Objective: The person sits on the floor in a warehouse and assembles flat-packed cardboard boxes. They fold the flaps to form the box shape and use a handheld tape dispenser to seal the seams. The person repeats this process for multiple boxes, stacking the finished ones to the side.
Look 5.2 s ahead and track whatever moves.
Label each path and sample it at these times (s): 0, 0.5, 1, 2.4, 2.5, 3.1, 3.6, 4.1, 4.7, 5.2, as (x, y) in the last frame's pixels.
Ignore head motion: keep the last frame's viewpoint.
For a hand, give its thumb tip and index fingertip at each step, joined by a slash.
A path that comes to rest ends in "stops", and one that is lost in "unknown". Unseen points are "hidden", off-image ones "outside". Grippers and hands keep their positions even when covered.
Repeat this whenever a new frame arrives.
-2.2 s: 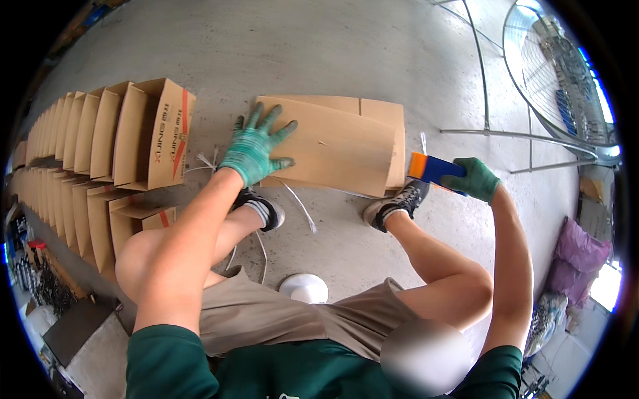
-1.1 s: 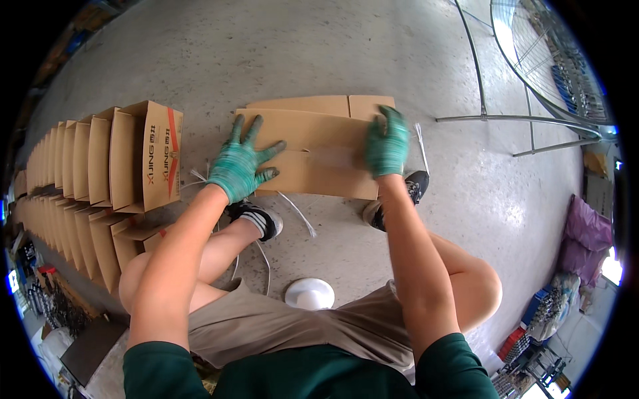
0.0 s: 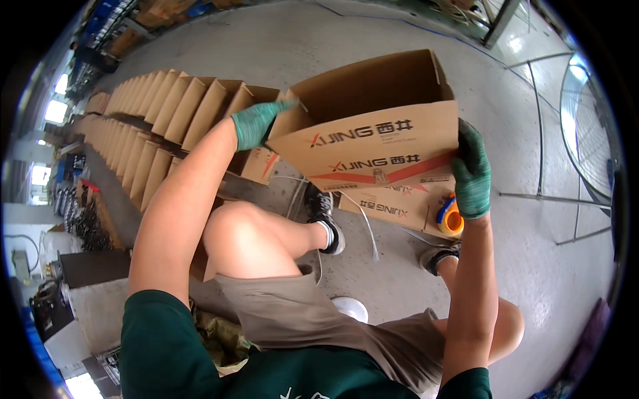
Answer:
blue and orange tape dispenser: (450, 217) (450, 217) (450, 217) (454, 210) (453, 210) (454, 217) (452, 218) (468, 221) stops
brown printed cardboard box: (364, 125) (285, 150) (279, 150) (253, 123) stops
brown printed cardboard box: (391, 207) (391, 207) (391, 207) (391, 207) (391, 207) (425, 164) (417, 149) (428, 157) (446, 178) (434, 195)
left hand: (295, 98)/(303, 114) (259, 187)/(249, 186) (292, 196)/(293, 191) (303, 125)/(312, 120) (325, 140)/(333, 137) (351, 160)/(350, 154) (310, 137)/(308, 127) (329, 122)/(322, 120) (330, 130)/(323, 130) (362, 192)/(366, 165)
right hand: (456, 165)/(457, 125) (460, 190)/(449, 163) (461, 225)/(452, 199) (442, 232)/(446, 212) (435, 228)/(440, 212) (439, 229)/(439, 219) (451, 212)/(455, 212) (453, 190)/(456, 157) (457, 194)/(454, 188) (438, 210)/(440, 201)

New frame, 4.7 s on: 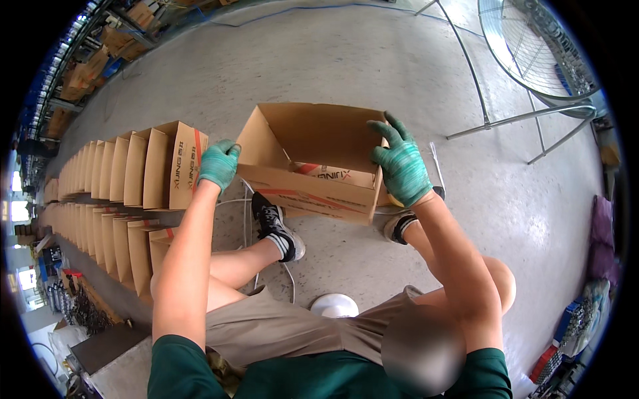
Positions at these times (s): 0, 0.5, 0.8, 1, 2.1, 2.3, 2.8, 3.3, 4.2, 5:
blue and orange tape dispenser: (395, 200) (395, 200) (395, 200) (395, 200) (395, 200) (395, 200) (411, 179) (345, 161) (354, 169) (334, 172)
brown printed cardboard box: (312, 162) (337, 175) (339, 172) (342, 171) (322, 176) (324, 177) (327, 179) (328, 173) (310, 174) (319, 178)
left hand: (239, 148)/(235, 150) (289, 195)/(285, 167) (297, 184)/(284, 165) (300, 175)/(283, 151) (269, 164)/(258, 151) (270, 165)/(259, 152) (269, 166)/(258, 153) (274, 162)/(263, 149) (328, 167)/(336, 173) (252, 174)/(247, 171)
right hand: (383, 159)/(375, 155) (377, 181)/(374, 171) (397, 158)/(393, 161) (414, 138)/(413, 143) (367, 174)/(374, 148) (391, 159)/(396, 147) (398, 182)/(402, 179) (362, 151)/(362, 148) (365, 168)/(376, 168) (345, 178)/(359, 172)

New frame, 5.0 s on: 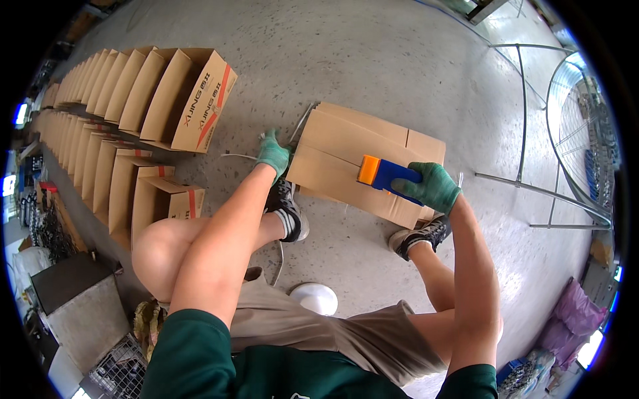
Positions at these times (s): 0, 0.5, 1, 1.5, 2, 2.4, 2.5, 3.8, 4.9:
blue and orange tape dispenser: (388, 177) (453, 208) (439, 210) (429, 200) (433, 204) hidden hidden (416, 202) (418, 197)
brown printed cardboard box: (354, 167) (375, 172) (371, 173) (367, 172) (370, 169) (369, 168) (362, 171) (226, 106) (198, 97)
left hand: (286, 134)/(280, 128) (339, 179)/(350, 142) (330, 179)/(346, 155) (327, 182)/(342, 158) (334, 176)/(349, 153) (330, 142)/(320, 113) (303, 110)/(299, 106) (235, 139)/(237, 126) (298, 139)/(299, 128)
right hand: (395, 187)/(408, 185) (457, 220)/(463, 217) (436, 220)/(440, 199) (415, 202)/(417, 190) (384, 157)/(397, 137) (427, 173)/(434, 169) (438, 168)/(427, 163) (403, 235)/(397, 222) (402, 210)/(402, 197)

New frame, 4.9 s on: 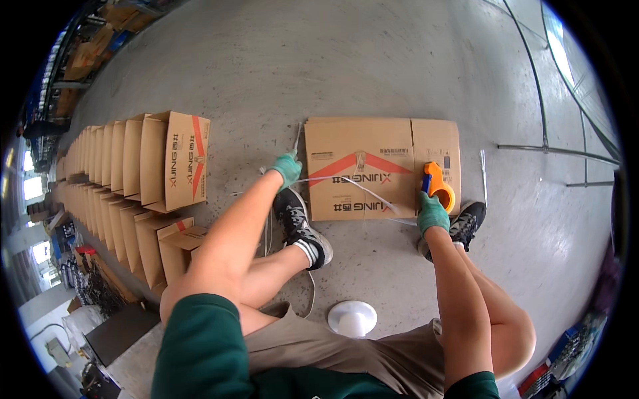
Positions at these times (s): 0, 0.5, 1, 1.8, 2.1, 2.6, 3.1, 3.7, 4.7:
blue and orange tape dispenser: (437, 189) (438, 188) (446, 204) (460, 212) (467, 215) (467, 215) (467, 215) (447, 203) (397, 205)
brown printed cardboard box: (381, 169) (381, 169) (349, 143) (362, 188) (363, 184) (368, 179) (359, 186) stops
left hand: (298, 162)/(296, 150) (309, 153)/(307, 144) (252, 141)/(248, 122) (259, 134)/(249, 143) (286, 168)/(281, 161) (318, 185)/(304, 160) (310, 167)/(277, 131) (296, 160)/(285, 139) (297, 165)/(288, 144)
right hand: (422, 208)/(420, 193) (425, 210)/(422, 197) (459, 175)/(462, 170) (431, 217)/(426, 210) (422, 205)/(414, 188) (429, 190)/(433, 179) (418, 204)/(421, 179) (441, 197)/(443, 185) (409, 200)/(411, 187)

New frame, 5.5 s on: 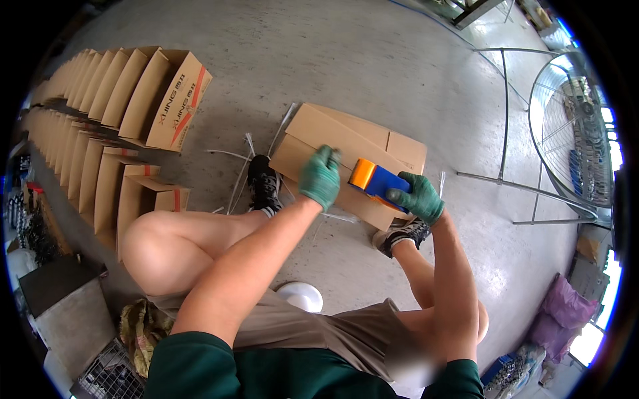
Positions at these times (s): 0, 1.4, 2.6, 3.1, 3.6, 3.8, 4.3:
blue and orange tape dispenser: (379, 184) (430, 221) (403, 195) (394, 200) stops
brown printed cardboard box: (339, 168) (340, 168) (339, 171) (337, 166) (341, 161) (333, 119) (196, 109)
left hand: (336, 150)/(331, 152) (302, 141)/(295, 110) (299, 145)/(293, 110) (295, 137)/(290, 108) (260, 84)/(284, 107) (218, 44)/(251, 84) (161, 158)/(166, 160)
right hand: (387, 194)/(389, 186) (433, 228)/(443, 221) (399, 197)/(405, 183) (366, 159)/(379, 141) (421, 166)/(411, 156) (410, 167)/(426, 124) (345, 133)/(341, 92)

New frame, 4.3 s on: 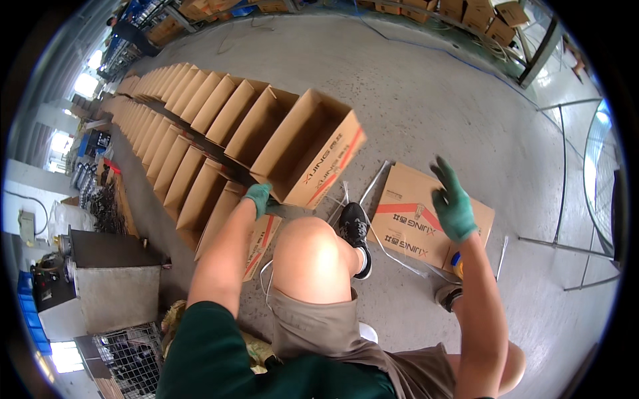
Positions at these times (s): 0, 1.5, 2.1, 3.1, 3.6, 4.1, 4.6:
blue and orange tape dispenser: (457, 264) (468, 258) (466, 267) (480, 265) (491, 264) stops
brown printed cardboard box: (308, 150) (265, 139) stops
brown printed cardboard box: (427, 216) (427, 216) (441, 220) (461, 216) (473, 221) (467, 224) (456, 225)
left hand: (269, 183)/(272, 185) (333, 161)/(338, 159) (381, 197)/(380, 189) (370, 151)/(361, 143) (370, 166)/(364, 163) (390, 202)/(389, 182) (394, 199)/(384, 158)
right hand: (436, 194)/(437, 160) (464, 273)/(467, 257) (452, 275)/(454, 263) (476, 240)/(481, 213) (468, 244)/(469, 236) (472, 237)/(474, 229) (460, 243)/(464, 230)

